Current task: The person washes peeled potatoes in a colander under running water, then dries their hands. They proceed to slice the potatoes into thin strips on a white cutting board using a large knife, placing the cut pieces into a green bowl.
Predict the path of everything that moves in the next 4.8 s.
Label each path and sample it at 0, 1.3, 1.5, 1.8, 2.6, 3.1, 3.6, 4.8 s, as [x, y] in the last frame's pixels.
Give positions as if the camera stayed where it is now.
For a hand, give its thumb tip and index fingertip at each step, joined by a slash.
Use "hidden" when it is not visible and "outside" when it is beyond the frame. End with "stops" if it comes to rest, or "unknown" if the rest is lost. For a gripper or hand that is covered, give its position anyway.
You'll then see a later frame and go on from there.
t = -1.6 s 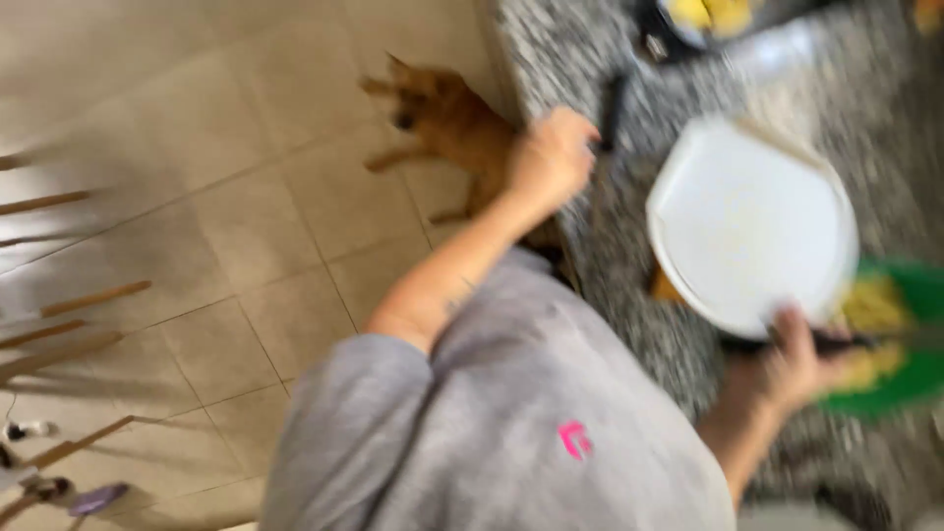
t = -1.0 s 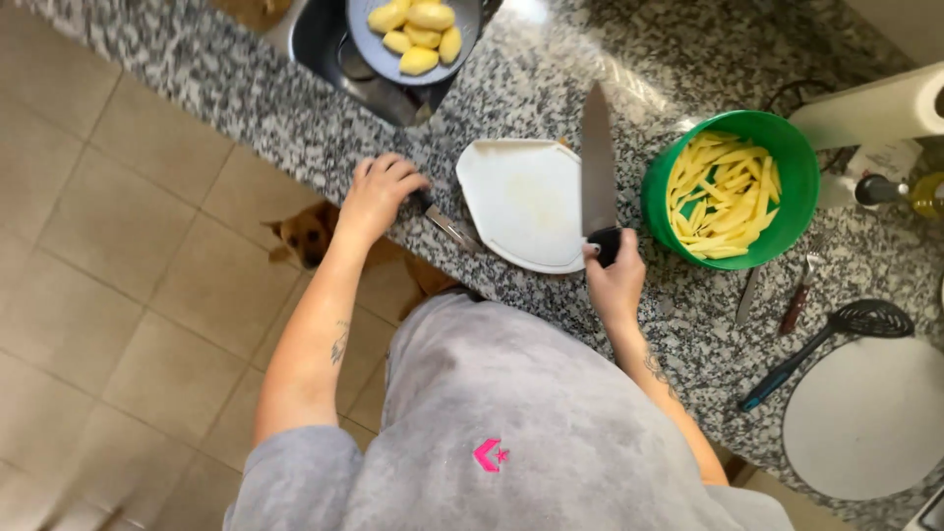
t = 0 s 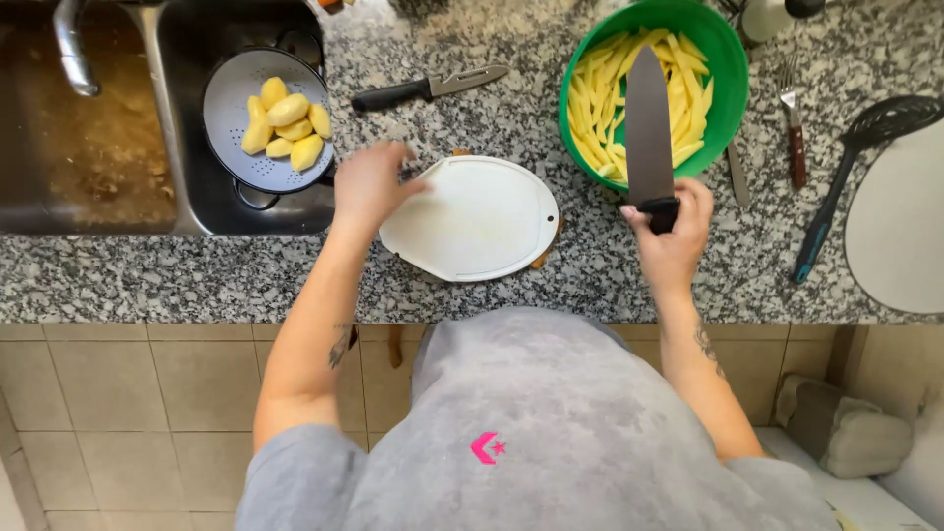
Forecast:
large chef's knife: [649, 150] [624, 184] [616, 209] [568, 203] [479, 148] [447, 180] [489, 230] [504, 252]
peeled potato: [289, 109] [289, 109] [289, 109] [289, 109] [283, 122] [432, 229] [466, 251] [467, 246]
left hand: [425, 180]/[410, 156] [505, 258]/[492, 211] [513, 265]/[503, 218] [467, 234]/[459, 202] [286, 113]/[282, 113] [442, 224]/[443, 213] [462, 246]/[457, 248] [474, 255]/[459, 244]
right hand: [625, 203]/[655, 201] [615, 235]/[643, 228] [614, 258]/[637, 246] [580, 253]/[604, 239] [508, 193]/[518, 194] [479, 211]/[488, 212] [512, 248]/[518, 246] [535, 278]/[547, 281]

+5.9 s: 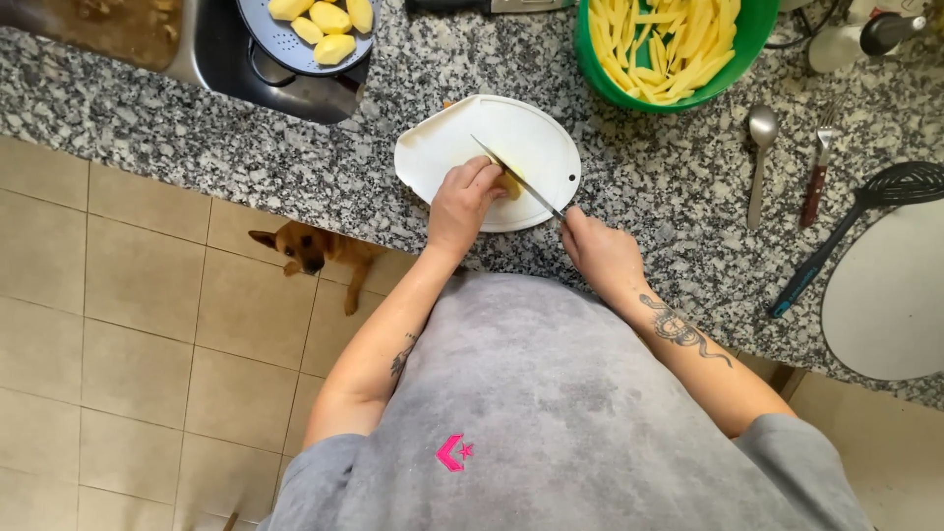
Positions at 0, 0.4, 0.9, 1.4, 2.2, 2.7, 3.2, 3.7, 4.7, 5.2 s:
large chef's knife: [537, 196] [536, 195] [527, 175] [529, 198] [501, 181] [523, 201] [518, 195] [507, 194] [514, 198] [528, 210]
peeled potato: [503, 180] [504, 179] [505, 177] [503, 187] [488, 181] [503, 194] [500, 193] [496, 189] [471, 191] [492, 185]
left hand: [506, 191]/[496, 171] [507, 191]/[497, 169] [505, 191]/[498, 171] [502, 190]/[492, 171] [503, 190]/[488, 171] [507, 194]/[490, 183] [507, 191]/[492, 179] [503, 191]/[486, 175] [481, 202]/[483, 177] [506, 204]/[517, 192]
right hand: [564, 229]/[574, 234] [566, 229]/[574, 234] [550, 215]/[561, 218] [559, 229]/[568, 236] [537, 212]/[543, 218] [553, 230]/[559, 238] [549, 233]/[554, 235] [534, 223]/[537, 223] [532, 222]/[526, 208] [555, 223]/[544, 211]

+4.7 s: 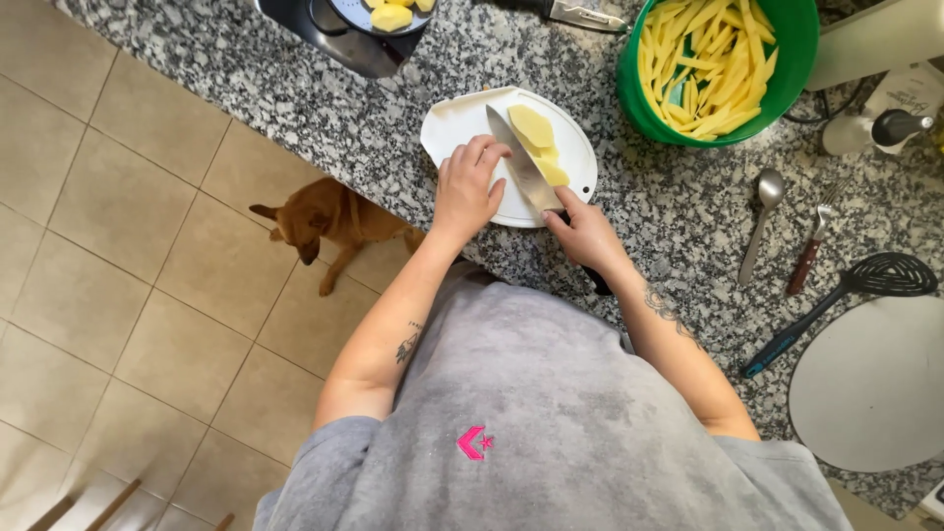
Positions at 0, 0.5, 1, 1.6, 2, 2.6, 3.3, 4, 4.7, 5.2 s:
large chef's knife: [534, 183] [545, 198] [598, 245] [604, 205] [570, 222] [557, 207] [542, 177] [535, 188] [533, 201] [601, 248]
peeled potato: [494, 167] [515, 171] [482, 167] [473, 153] stops
stack of potato slices: [552, 173] [552, 173] [552, 173] [546, 179] [509, 174] [523, 166] [524, 156] [522, 169] stops
left hand: [499, 183]/[509, 156] [523, 192]/[537, 181] [484, 182]/[488, 162] [531, 194]/[551, 175] [487, 193]/[497, 162] [520, 175]/[515, 171] [516, 169]/[518, 168] [514, 168]/[514, 167] [505, 188]/[524, 150] [518, 190]/[533, 170]
right hand: [547, 210]/[543, 197] [567, 217]/[560, 202] [613, 267]/[611, 251] [604, 248]/[607, 237] [584, 258]/[584, 247] [570, 232]/[574, 232] [553, 220]/[561, 223] [548, 220]/[556, 225] [544, 224]/[554, 223] [608, 268]/[614, 260]

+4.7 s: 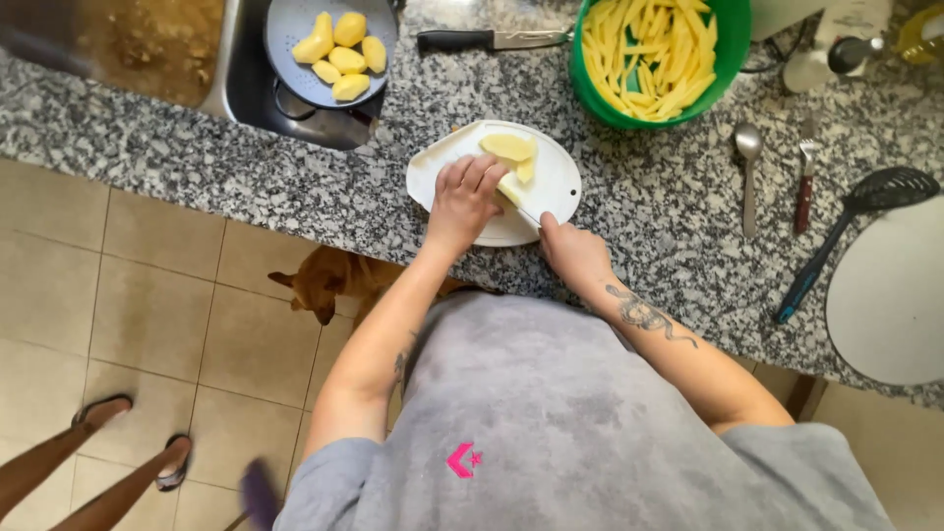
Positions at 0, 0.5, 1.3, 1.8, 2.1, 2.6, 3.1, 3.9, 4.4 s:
large chef's knife: [525, 215] [600, 242] [644, 277] [616, 245] [609, 236] [612, 241] [572, 222] [546, 201] [539, 197]
stack of potato slices: [503, 189] [500, 185] [748, 18] hidden hidden hidden hidden hidden hidden
stack of potato slices: [509, 149] [509, 149] [509, 149] [511, 148] [511, 160] [510, 172] [510, 185] stops
left hand: [496, 209]/[503, 173] [509, 208]/[517, 187] [722, 70]/outside [499, 167]/[521, 132] [492, 170]/[511, 143] [507, 172]/[518, 163] [502, 194]/[510, 172] [515, 183]/[513, 177] [511, 180]/[513, 178]
right hand: [542, 233]/[550, 230] [613, 259]/[616, 250] [646, 300]/[658, 281] [632, 285]/[645, 288] [621, 269]/[633, 275] [622, 278]/[634, 281] [587, 257]/[596, 264] [565, 235]/[571, 239] [558, 227]/[564, 233]

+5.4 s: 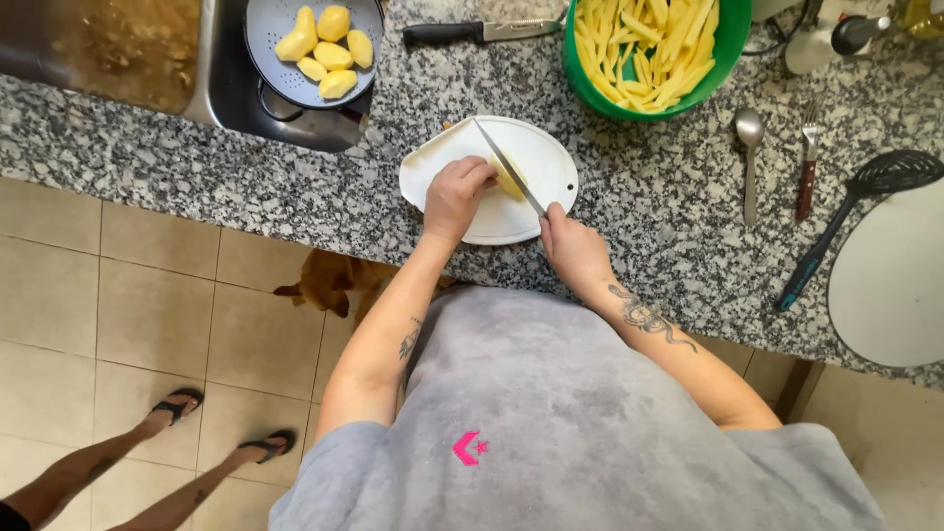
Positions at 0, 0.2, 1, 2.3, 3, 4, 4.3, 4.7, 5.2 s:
large chef's knife: [528, 193] [521, 198] [529, 205] [623, 266] [570, 221] [520, 208] [521, 210] [515, 206] [513, 212]
peeled potato: [464, 188] [464, 188] [464, 188] [464, 188] [495, 189] [491, 181] [493, 189] [491, 177] [494, 180]
left hand: [500, 179]/[496, 176] [500, 181]/[494, 181] [507, 197]/[522, 180] [622, 102]/outside [488, 190]/[488, 178] [491, 182]/[484, 177] [491, 184]/[481, 178] stops
right hand: [543, 222]/[550, 229] [537, 230]/[547, 234] [542, 221]/[550, 222] [630, 290]/[649, 298] [586, 249]/[595, 255] [540, 234]/[548, 238] [537, 235]/[546, 239] [530, 235]/[539, 238] [524, 236]/[533, 239]

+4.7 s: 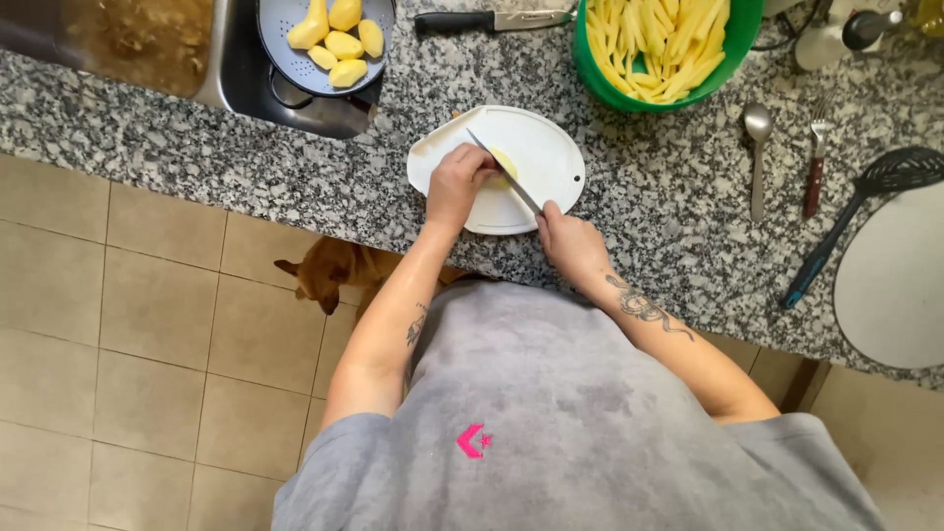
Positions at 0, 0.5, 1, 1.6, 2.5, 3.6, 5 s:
large chef's knife: [524, 195] [522, 202] [562, 214] [626, 225] [614, 215] [642, 186] [560, 198]
peeled potato: [500, 167] [503, 169] [521, 185] [536, 172] [550, 178] hidden hidden
peeled potato: [347, 72] [347, 72] [347, 72] [347, 72] [347, 72] [347, 53] [519, 174]
left hand: [497, 173]/[490, 169] [496, 176]/[485, 164] [508, 186]/[507, 175] [500, 180]/[495, 172] [561, 191]/[567, 171] [340, 64]/[333, 47] [520, 180]/[513, 168]
right hand: [538, 224]/[547, 228] [532, 226]/[541, 230] [572, 226]/[583, 229] [638, 257]/[658, 230] [614, 245]/[638, 214] [662, 204]/[649, 226] [582, 233]/[593, 239]

